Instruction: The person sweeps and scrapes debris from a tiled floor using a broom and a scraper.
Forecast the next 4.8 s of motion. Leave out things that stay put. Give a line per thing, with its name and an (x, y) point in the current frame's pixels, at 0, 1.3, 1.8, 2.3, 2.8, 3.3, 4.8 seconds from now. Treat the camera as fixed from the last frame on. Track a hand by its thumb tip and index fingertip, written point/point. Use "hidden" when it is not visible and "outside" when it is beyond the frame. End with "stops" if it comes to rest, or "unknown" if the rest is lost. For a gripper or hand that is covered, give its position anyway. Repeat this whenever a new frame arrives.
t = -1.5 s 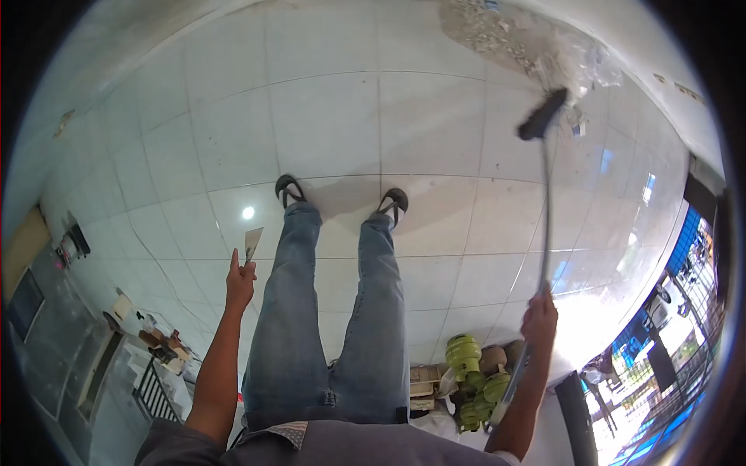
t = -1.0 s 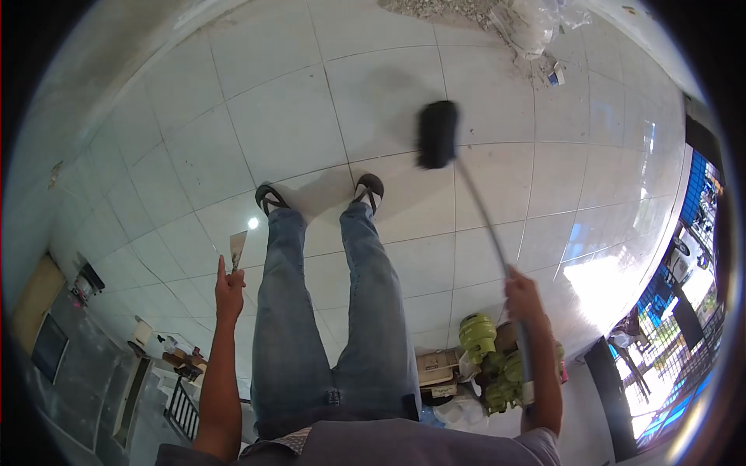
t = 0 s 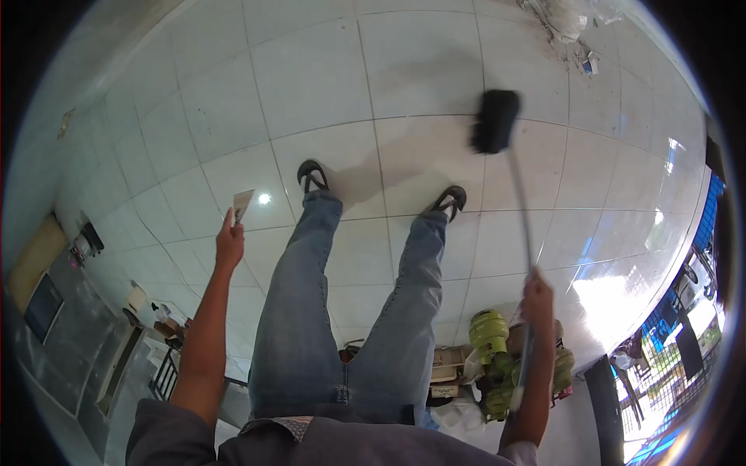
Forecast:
broom with dark bristles and grey handle: (526, 227) (603, 242) (603, 210) (603, 201) (611, 218) (604, 227) (531, 264)
metal scraper with wooden handle: (240, 209) (412, 204) (492, 167) (510, 130) (539, 120) (577, 144) (530, 128)
left hand: (241, 226)/(232, 209) (411, 223)/(405, 204) (492, 185)/(488, 170) (514, 146)/(507, 131) (536, 136)/(536, 122) (568, 155)/(570, 147) (524, 140)/(530, 127)
right hand: (526, 280)/(527, 269) (591, 287)/(591, 278) (594, 255)/(597, 247) (597, 253)/(597, 248) (606, 273)/(602, 268) (599, 279)/(592, 275) (538, 337)/(530, 332)

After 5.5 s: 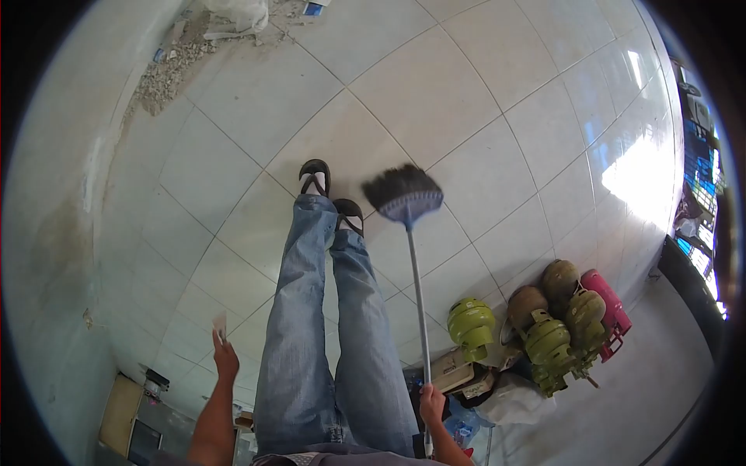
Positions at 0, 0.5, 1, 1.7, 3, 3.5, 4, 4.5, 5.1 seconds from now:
broom with dark bristles and grey handle: (418, 291) (496, 234) (407, 422) (480, 429) (584, 289) (497, 402) (330, 390) (332, 372) (242, 310)
metal scraper with wooden handle: (220, 329) (226, 342) (261, 396) (252, 408) (329, 432) (335, 424) (342, 446) (338, 437) (303, 445)
left hand: (227, 343)/(213, 328) (232, 361)/(218, 347) (262, 408)/(248, 393) (257, 421)/(238, 407) (334, 447)/(309, 438) (339, 433)/(320, 424) (349, 454)/(343, 447) (344, 443)/(333, 436) (307, 453)/(298, 446)
right hand: (429, 376)/(424, 384) (480, 314)/(467, 313) (407, 425)/(407, 431) (468, 438)/(466, 439) (571, 301)/(572, 304) (509, 435)/(514, 406) (357, 396)/(354, 388) (384, 403)/(390, 396) (268, 323)/(277, 324)

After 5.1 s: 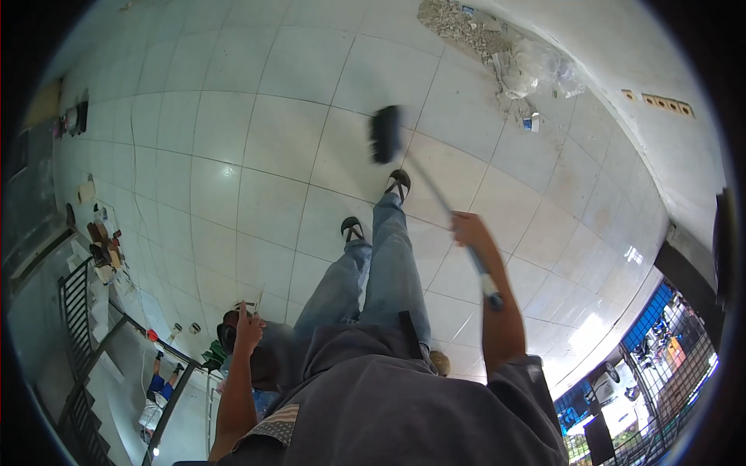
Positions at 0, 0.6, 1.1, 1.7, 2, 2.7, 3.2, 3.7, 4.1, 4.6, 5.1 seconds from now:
broom with dark bristles and grey handle: (436, 195) (423, 140) (507, 102) (283, 56) (343, 20) (411, 26) (391, 37) (382, 27) (392, 37) stops
metal scraper with wooden handle: (256, 305) (269, 279) (226, 222) (208, 160) (195, 175) (321, 44) (337, 37) (337, 44) (336, 47) (329, 58) (316, 31)
left hand: (258, 315)/(244, 302) (268, 295)/(252, 279) (221, 234)/(211, 223) (201, 172)/(193, 165) (190, 185)/(182, 181) (321, 55)/(318, 47) (337, 52)/(335, 43) (338, 54)/(336, 47) (336, 57)/(334, 49) (329, 70)/(327, 59) (318, 45)/(315, 36)
right hand: (448, 216)/(448, 221) (447, 189)/(444, 181) (503, 124)/(505, 128) (300, 77)/(305, 76) (363, 34)/(363, 38) (403, 58)/(414, 57) (352, 59)/(369, 67) (346, 48)/(356, 52) (352, 62)/(374, 69) (350, 62)/(362, 66) (351, 59)/(371, 65)

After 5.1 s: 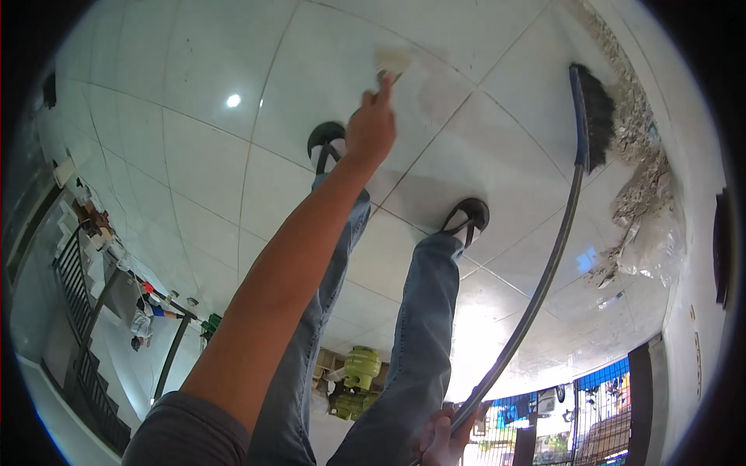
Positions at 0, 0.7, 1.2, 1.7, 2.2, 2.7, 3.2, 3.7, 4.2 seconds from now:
broom with dark bristles and grey handle: (558, 248) (559, 235) (556, 224) (611, 248) hidden hidden (656, 415) hidden (669, 366)
metal scraper with wooden handle: (390, 65) (326, 68) (265, 54) (220, 92) (208, 299) (175, 259) (111, 310) (104, 347) (124, 391)
pile of grey plaster debris: (639, 157) (639, 157) (639, 157) (639, 157) (639, 157) (639, 157) (639, 157) (639, 157) (654, 212)
left hand: (389, 112)/(386, 81) (325, 96)/(322, 74) (275, 79)/(265, 58) (219, 128)/(208, 98) (207, 317)/(204, 301) (170, 293)/(167, 261) (113, 341)/(104, 302) (111, 378)/(97, 338) (133, 424)/(110, 379)
right hand: (445, 418)/(471, 396) (436, 413)/(469, 391) (443, 411)/(468, 392) outside unknown

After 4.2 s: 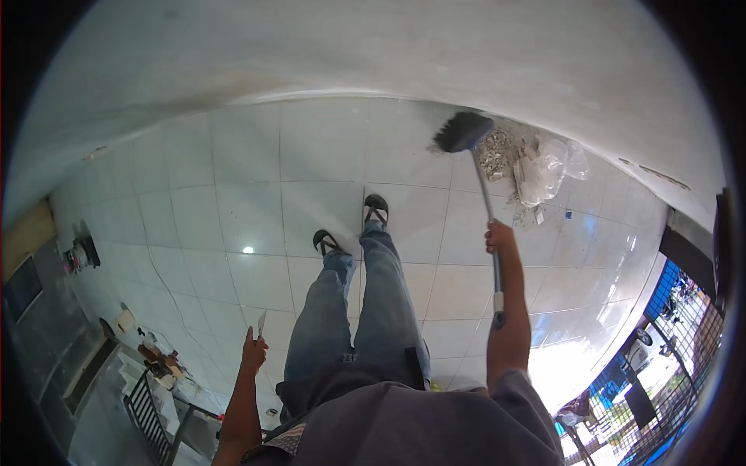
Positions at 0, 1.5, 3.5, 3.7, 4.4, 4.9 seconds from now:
broom with dark bristles and grey handle: (488, 207) (439, 285) hidden (620, 259) (546, 327) (455, 305)
metal scraper with wooden handle: (260, 325) (218, 143) hidden hidden (334, 159) (345, 141)
large translucent white plastic bag: (540, 172) (569, 208) hidden (631, 255) (547, 294) (514, 286)
pile of grey plaster debris: (495, 154) (509, 176) hidden (615, 232) stops
left hand: (261, 339)/(251, 328) (205, 158)/(209, 134) unknown
right hand: (487, 220)/(485, 223) (376, 346)/(382, 339) unknown

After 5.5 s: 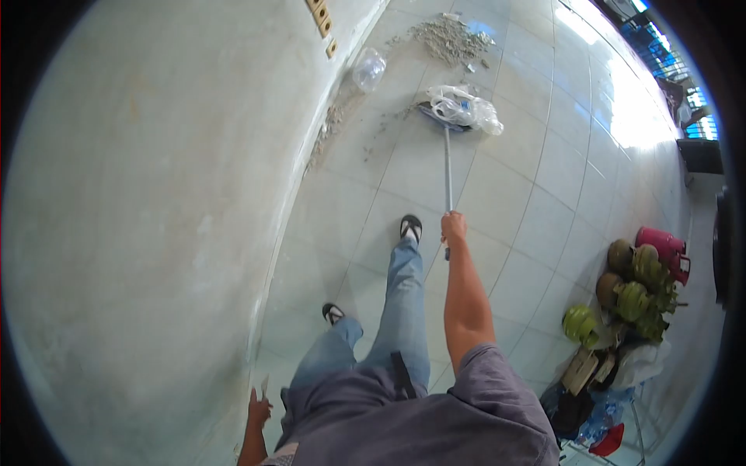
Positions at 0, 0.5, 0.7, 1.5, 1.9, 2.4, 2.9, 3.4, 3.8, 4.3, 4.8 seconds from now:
broom with dark bristles and grey handle: (449, 175) (500, 116) (514, 154) (558, 151) (541, 141) (536, 122) stops
metal scraper with wooden handle: (263, 388) (295, 335) (307, 286) (394, 64) (384, 55) (375, 47) (400, 42) (432, 32) (434, 45) (422, 42) (434, 40)
large translucent white plastic bag: (457, 106) (475, 43) (475, 43) (475, 43) (475, 43) (475, 43) (476, 41) (476, 49) (496, 45) (435, 54) (442, 60)
clear plastic bag with pale purple contents: (368, 70) (368, 70) (368, 70) hidden hidden (365, 75) (416, 77) (446, 63) (442, 68) (438, 80) (414, 72)
small crumpled clear plastic bag: (491, 122) (531, 126) (531, 126) (531, 126) (531, 126) (494, 57) (463, 32) (483, 25) (473, 18) stops
narrow translucent plastic wrapper: (455, 49) (455, 49) (455, 49) (455, 49) (455, 49) (455, 49) (449, 48) (468, 41) (467, 37) hidden hidden
left hand: (266, 399)/(252, 387) (302, 354)/(283, 340) (311, 301)/(302, 299) (404, 72)/(395, 79) (402, 54)/(393, 55) (386, 54)/(379, 57) (417, 48)/(413, 52) (449, 35)/(445, 38) (448, 49)/(447, 52) (443, 47)/(437, 48) (444, 45)/(444, 46)
right hand: (447, 212)/(446, 218) (510, 173)/(507, 180) (520, 225)/(514, 225) (531, 174)/(533, 177) (527, 147)/(545, 145) (500, 61)/(500, 60) (464, 52)/(465, 41) (483, 39)/(484, 36) (486, 33)/(482, 33) (445, 43)/(441, 44) (443, 58)/(437, 60)

